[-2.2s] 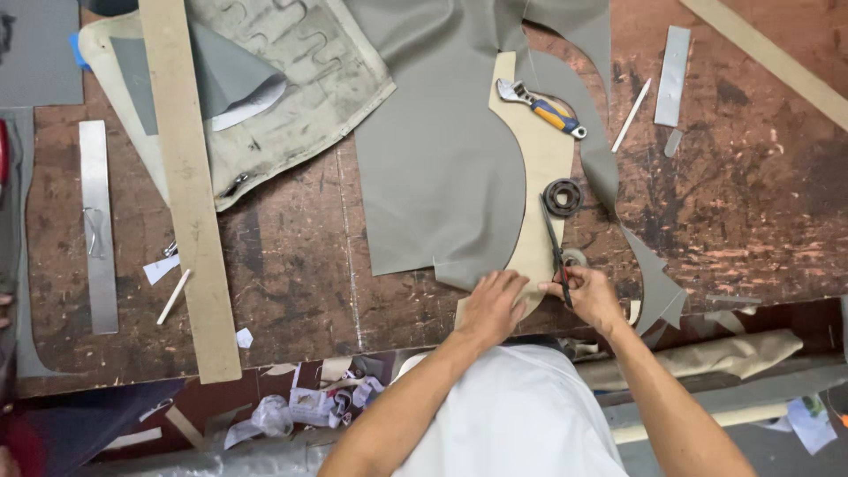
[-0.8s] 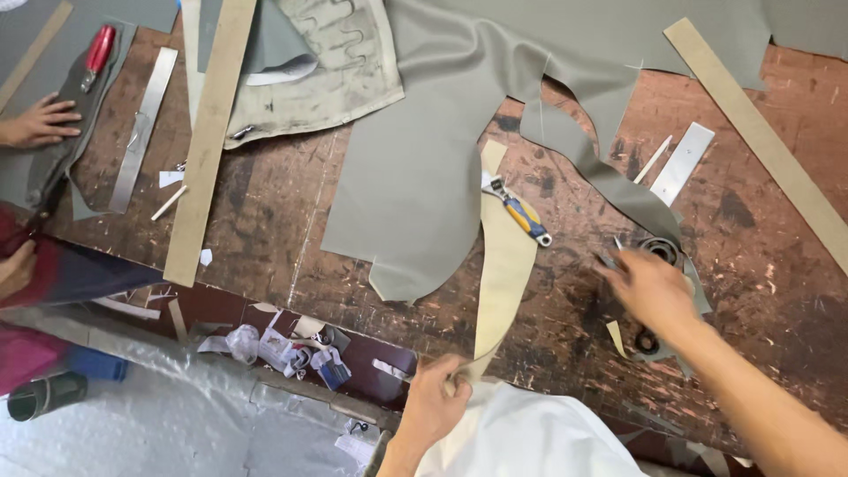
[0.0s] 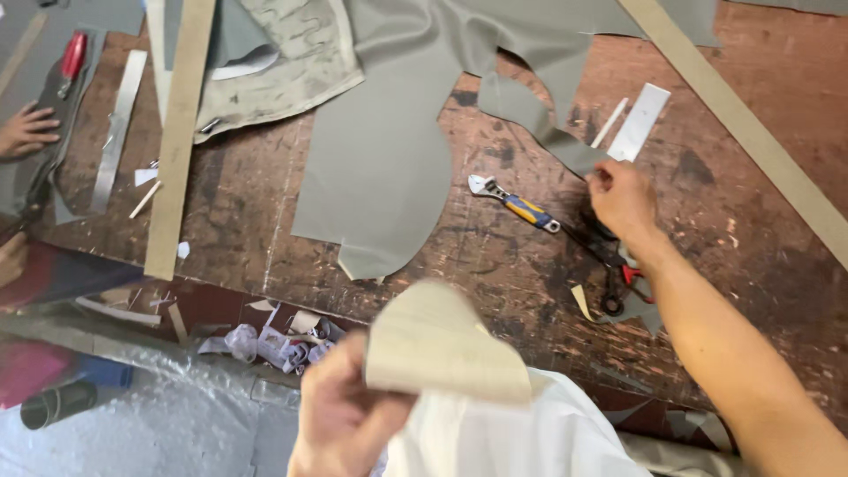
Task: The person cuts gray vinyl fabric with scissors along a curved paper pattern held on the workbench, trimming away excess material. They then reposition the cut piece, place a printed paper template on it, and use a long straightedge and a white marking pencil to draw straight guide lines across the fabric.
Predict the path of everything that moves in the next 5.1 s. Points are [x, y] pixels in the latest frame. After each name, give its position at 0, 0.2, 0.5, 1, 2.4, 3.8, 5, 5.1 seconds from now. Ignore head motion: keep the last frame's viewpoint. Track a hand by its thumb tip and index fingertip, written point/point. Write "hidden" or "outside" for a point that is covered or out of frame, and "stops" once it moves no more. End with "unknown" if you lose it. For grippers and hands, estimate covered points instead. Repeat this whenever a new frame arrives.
curved beige and gray vinyl cutout: [444, 347] [452, 271] [461, 216] [452, 210] [461, 199] stops
white marking pencil: [610, 123] [610, 123] [610, 123] [613, 136] [524, 291] [489, 298] [466, 261] [468, 262]
left hand: [406, 393]/[408, 347] [423, 241]/[422, 205] [428, 198]/[420, 180] [464, 272]/[443, 270] [412, 277]/[407, 254] [461, 320]/[435, 262] [459, 321]/[427, 258] [458, 323]/[426, 260]
right hand: [590, 174]/[595, 162] [620, 155]/[623, 144] [605, 129]/[608, 113] [611, 130]/[616, 109] [499, 285]/[489, 297] [477, 293]/[469, 283] [454, 266]/[451, 262] [461, 254]/[460, 248]

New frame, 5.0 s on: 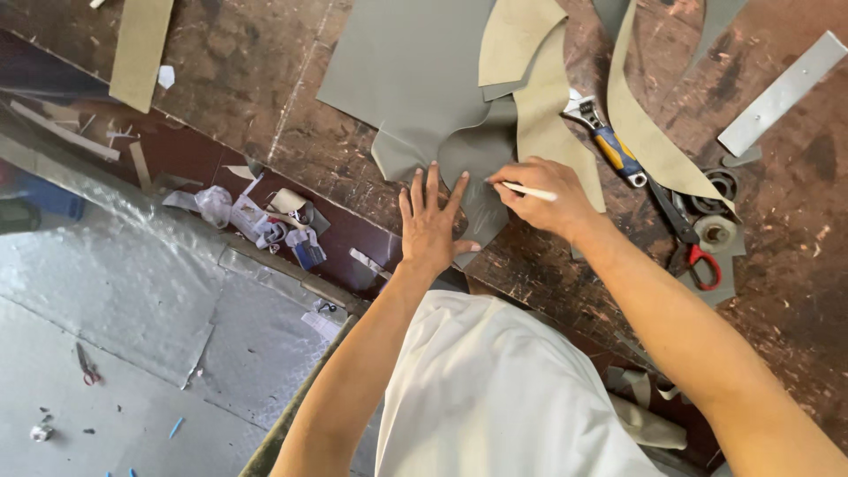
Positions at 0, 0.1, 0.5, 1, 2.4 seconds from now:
curved beige and gray vinyl cutout: [543, 106] [543, 106] [531, 116] [539, 117] [752, 455]
white marking pencil: [525, 189] [529, 193] [589, 205] [585, 230] outside
left hand: [478, 250]/[466, 172] [476, 252]/[464, 173] [505, 202]/[477, 155] [527, 154]/[489, 116] [715, 396]/[734, 384]
right hand: [499, 191]/[495, 185] [515, 179]/[514, 172] [568, 198]/[584, 181] [553, 206]/[564, 204] outside

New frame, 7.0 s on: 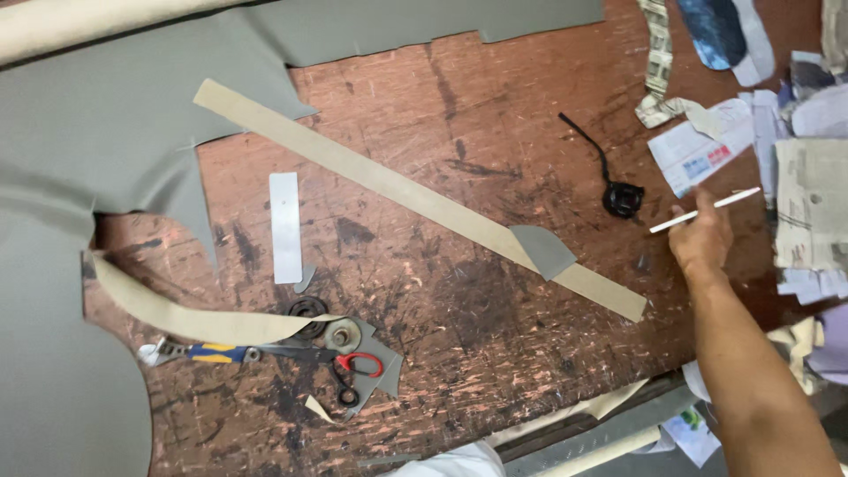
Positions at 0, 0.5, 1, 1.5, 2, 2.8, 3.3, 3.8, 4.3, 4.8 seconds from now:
white marking pencil: [705, 209] [690, 207] [688, 214] [426, 372] [353, 410] [205, 433] [218, 426] stops
printed paper template: [702, 146] [698, 161] [709, 179] [398, 354] [274, 403] [130, 418] [140, 413] stops
right hand: [669, 199]/[691, 176] [662, 194]/[676, 180] [666, 197]/[675, 199] [401, 368]/[400, 361] [318, 418]/[322, 390] [169, 443]/[191, 433] [185, 438]/[207, 430] [188, 438]/[212, 433] [181, 448]/[207, 436] [182, 448]/[209, 433]

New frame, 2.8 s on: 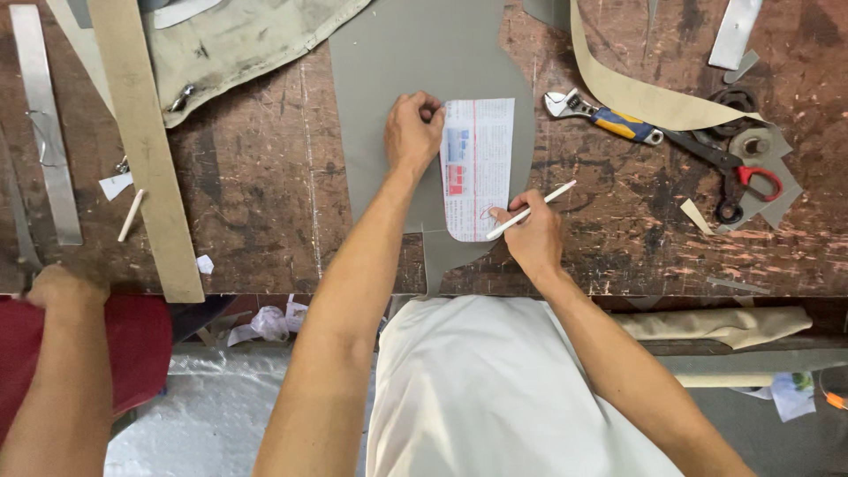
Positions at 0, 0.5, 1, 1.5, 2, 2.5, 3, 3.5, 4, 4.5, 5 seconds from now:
left hand: [446, 105]/[438, 101] [476, 183]/[462, 125] [466, 190]/[465, 118] [467, 191]/[471, 114] [466, 190]/[471, 113] [466, 192]/[469, 113] [463, 195]/[474, 121] [454, 208]/[471, 127] [454, 207]/[470, 126] [452, 208]/[468, 123] [459, 171]/[495, 112]
right hand: [490, 209]/[513, 207] [494, 212]/[518, 211] [500, 212]/[521, 215] [490, 219]/[518, 216] [488, 220]/[518, 215] [486, 223]/[517, 217] stops

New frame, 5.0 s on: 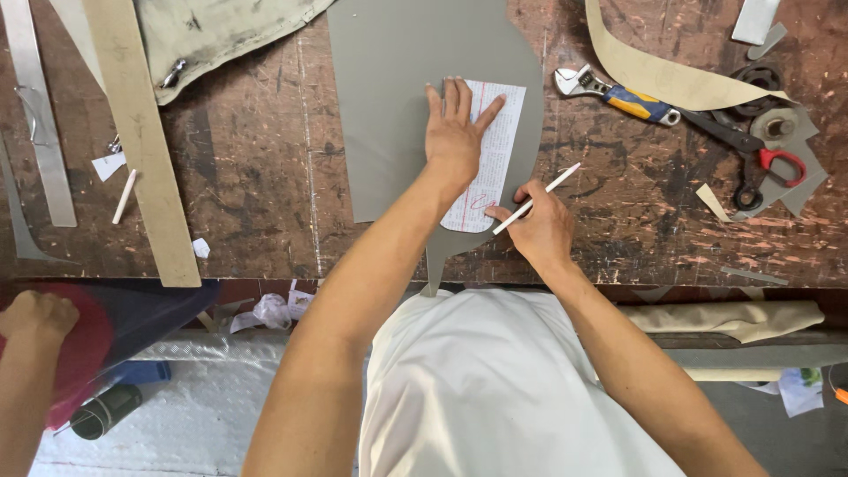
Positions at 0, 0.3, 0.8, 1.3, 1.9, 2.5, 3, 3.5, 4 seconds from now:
dark metal ring weight: [753, 87] [753, 87] [753, 87] [753, 87] [753, 87] [753, 87] [753, 87] [683, 141] [626, 185]
pale round metal weight: [774, 127] [774, 127] [774, 127] [776, 129] [493, 124] stops
white marking pencil: [537, 199] [535, 200] [620, 179] [811, 141] [519, 128] [782, 126] [765, 116] [801, 107] [674, 182]
long gray and beige vinyl offcut strip: [647, 74] [647, 74] [647, 74] [647, 74] [647, 74] [647, 74] [647, 74] [695, 56] [664, 54]
left hand: [463, 154]/[501, 91] [475, 144]/[504, 87] [469, 148]/[504, 89] [459, 158]/[505, 87] [460, 194]/[479, 75] [460, 212]/[456, 148] [451, 253]/[466, 220] stops
right hand: [486, 213]/[522, 203] [485, 213]/[520, 203] [584, 177]/[593, 178] [776, 128]/[797, 120] [491, 133]/[495, 109] [765, 120]/[793, 82] [720, 110]/[772, 53] [754, 109]/[820, 67] [628, 190]/[665, 150]

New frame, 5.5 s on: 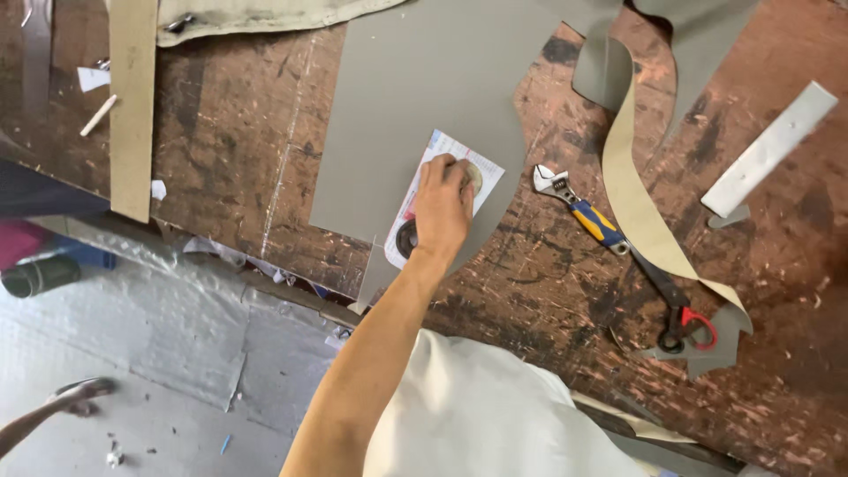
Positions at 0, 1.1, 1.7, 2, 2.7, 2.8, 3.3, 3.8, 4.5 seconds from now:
blue and yellow adjustable wrench: [583, 211] [583, 211] [583, 211] [640, 192] [660, 193] stops
white marking pencil: hidden hidden [845, 196] [800, 208] [615, 176] [614, 174] [604, 202] [602, 199] [592, 202]
long tan straightedge: hidden outside [832, 119] [680, 108] [595, 190] stops
left hand: [474, 187]/[466, 162] [480, 192]/[484, 163] [587, 252]/[574, 201] [641, 238]/[629, 178] [438, 146]/[423, 81] [442, 146]/[427, 80] stops

